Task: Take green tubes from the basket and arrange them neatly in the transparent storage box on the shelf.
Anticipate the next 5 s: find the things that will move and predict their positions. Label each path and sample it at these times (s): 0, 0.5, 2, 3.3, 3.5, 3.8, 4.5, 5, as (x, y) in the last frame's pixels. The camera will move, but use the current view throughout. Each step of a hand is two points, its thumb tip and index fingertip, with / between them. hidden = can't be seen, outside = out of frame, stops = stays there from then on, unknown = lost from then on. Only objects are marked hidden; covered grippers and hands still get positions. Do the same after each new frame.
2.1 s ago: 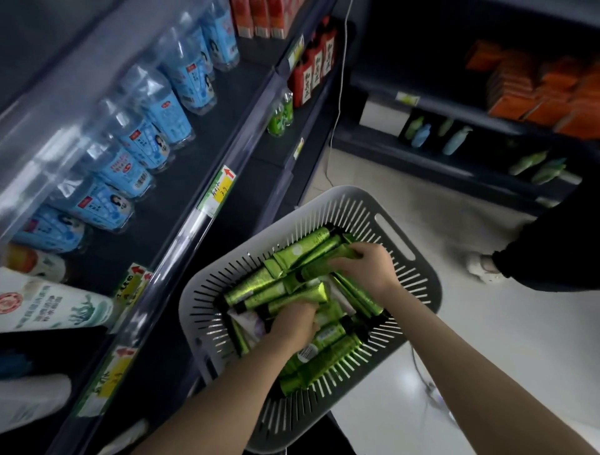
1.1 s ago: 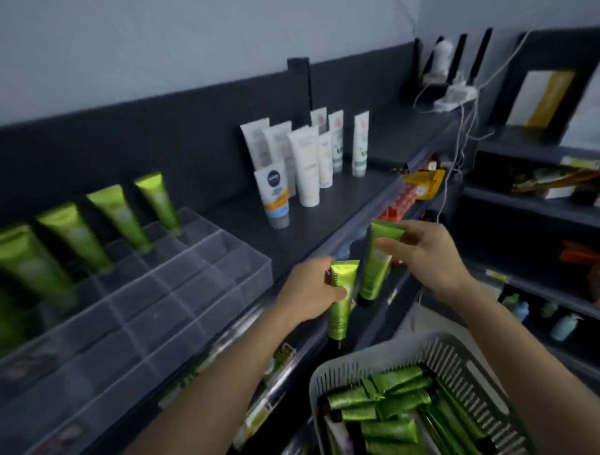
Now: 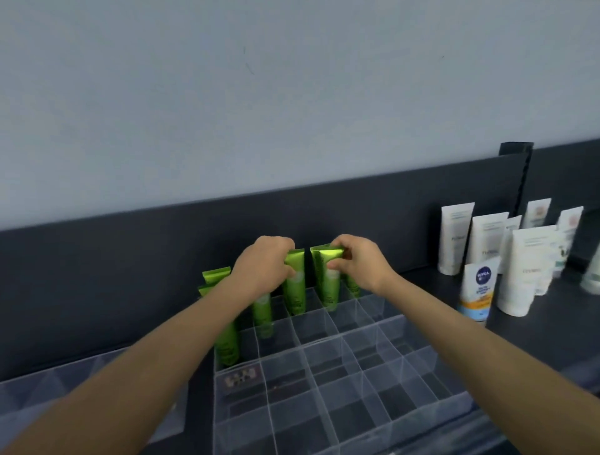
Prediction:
green tube with black cap: (294, 281) (297, 293) hidden hidden hidden hidden (319, 304) (319, 304)
green tube with black cap: hidden hidden outside outside outside outside (512, 378) (356, 267)
green tube with black cap: hidden hidden hidden outside outside outside (555, 359) (392, 256)
left hand: (294, 270)/(286, 261) (289, 271)/(287, 262) outside outside outside outside (496, 315)/(508, 311) (352, 228)/(357, 223)
right hand: (327, 264)/(330, 256) (330, 268)/(330, 256) outside outside outside outside (569, 320)/(571, 317) (394, 237)/(394, 233)

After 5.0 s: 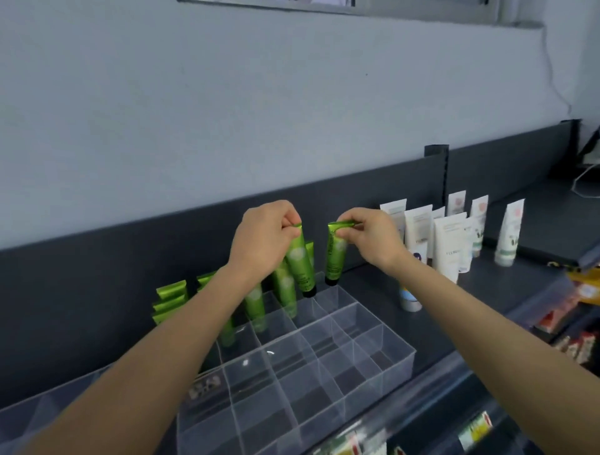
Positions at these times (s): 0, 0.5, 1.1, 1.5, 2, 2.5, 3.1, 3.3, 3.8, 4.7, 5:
green tube with black cap: (300, 263) (281, 275) (236, 298) (222, 325) (224, 326) (226, 341) stops
green tube with black cap: (337, 251) (313, 271) stops
left hand: (296, 229)/(300, 224) (279, 240)/(282, 237) (236, 258)/(239, 255) (217, 287)/(223, 289) (224, 288)/(230, 282) (337, 315)/(327, 284) outside outside outside outside outside
right hand: (336, 234)/(336, 230) (309, 259)/(308, 256) (312, 246)/(317, 238) (294, 289)/(292, 291) (309, 300)/(306, 303) (373, 319)/(369, 323) outside outside outside outside outside

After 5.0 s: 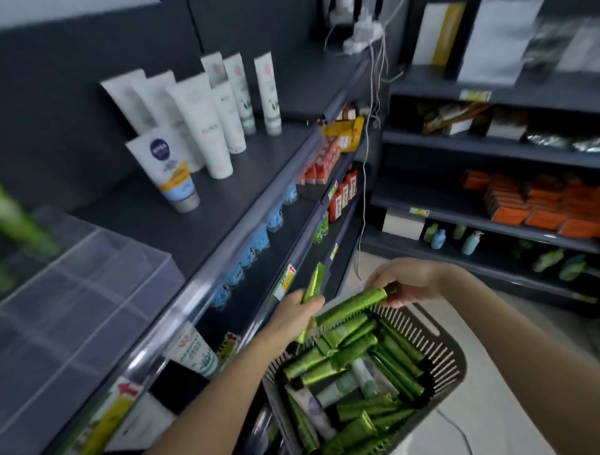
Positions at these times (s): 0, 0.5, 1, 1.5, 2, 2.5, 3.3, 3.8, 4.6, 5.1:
green tube with black cap: (310, 298) (205, 202) outside outside outside outside stops
green tube with black cap: (350, 308) (275, 203) outside outside outside stops
green tube with black cap: hidden hidden hidden hidden hidden hidden (346, 430) (346, 430) (363, 425) (331, 374)
green tube with black cap: hidden hidden hidden hidden hidden hidden hidden hidden (367, 354) (354, 324)
left hand: (323, 300)/(321, 306) (225, 183)/(215, 200) outside outside outside outside (313, 324)/(303, 310) (324, 395)/(316, 398) (362, 422)/(360, 418) (328, 365)/(333, 367)
right hand: (374, 291)/(369, 294) (311, 220)/(297, 227) (7, 210)/(5, 225) outside outside outside (340, 306)/(337, 301) (383, 390)/(381, 383) (378, 345)/(385, 353) (361, 306)/(374, 315)

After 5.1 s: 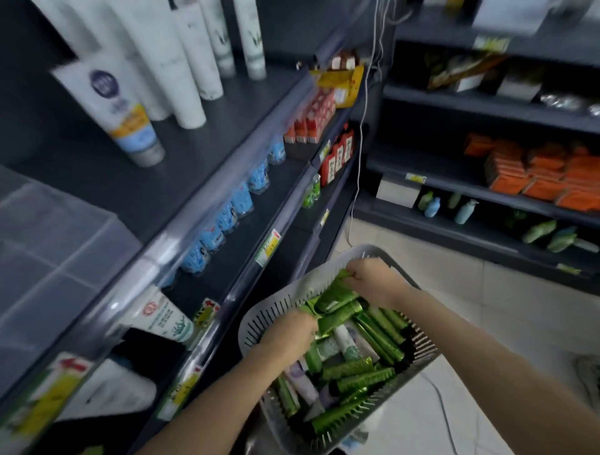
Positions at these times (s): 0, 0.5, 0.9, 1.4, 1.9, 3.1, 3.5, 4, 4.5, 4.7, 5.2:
green tube with black cap: (310, 342) (265, 261) outside outside outside outside stops
green tube with black cap: (336, 294) (295, 183) (105, 48) outside outside outside stops
left hand: (308, 333)/(313, 335) (255, 242)/(239, 242) outside outside outside outside outside (307, 279)/(292, 264) (295, 335)/(289, 336) (306, 330)/(300, 333) (346, 322)/(340, 332)
right hand: (345, 275)/(359, 285) (313, 142)/(336, 162) outside/(173, 31) outside outside outside (27, 117)/(18, 96) (341, 265)/(339, 261) (382, 324)/(382, 333) (369, 320)/(369, 321) (392, 311)/(387, 310)

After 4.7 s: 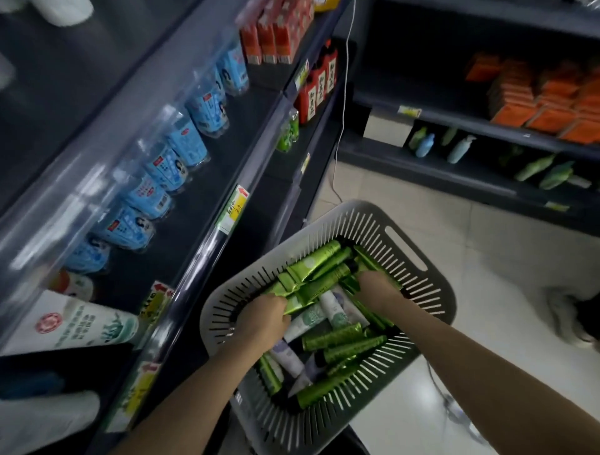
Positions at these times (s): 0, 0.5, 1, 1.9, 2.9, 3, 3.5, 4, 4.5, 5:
green tube with black cap: hidden (332, 276) (338, 276) (229, 338) hidden hidden hidden hidden hidden hidden
green tube with black cap: hidden (379, 292) (383, 290) (297, 230) hidden hidden outside outside outside outside
left hand: (288, 308)/(281, 310) (334, 294)/(328, 305) (344, 297)/(342, 298) (232, 325)/(214, 309) unknown
right hand: (360, 289)/(360, 289) (387, 280)/(381, 277) (396, 277)/(390, 279) (313, 183)/(340, 194) unknown

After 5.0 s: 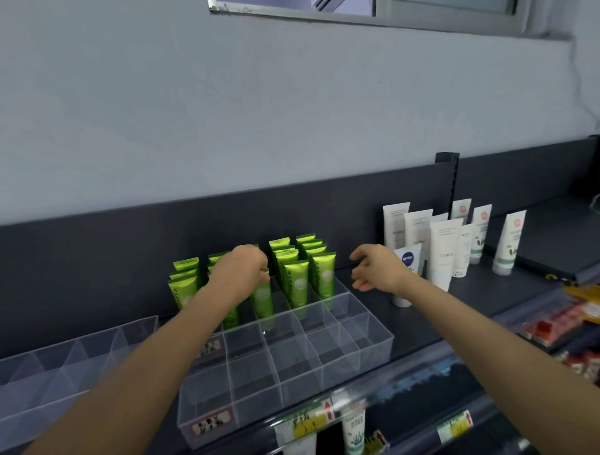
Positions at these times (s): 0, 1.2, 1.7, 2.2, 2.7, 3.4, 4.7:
green tube with black cap: hidden outside outside outside outside (451, 447) (180, 307)
green tube with black cap: hidden outside outside outside outside (519, 447) (220, 283)
left hand: (267, 274)/(255, 275) outside outside outside outside (471, 442)/(466, 433) (190, 307)/(183, 298)
right hand: (357, 272)/(352, 259) outside outside outside outside (532, 424)/(550, 442) (214, 259)/(218, 239)

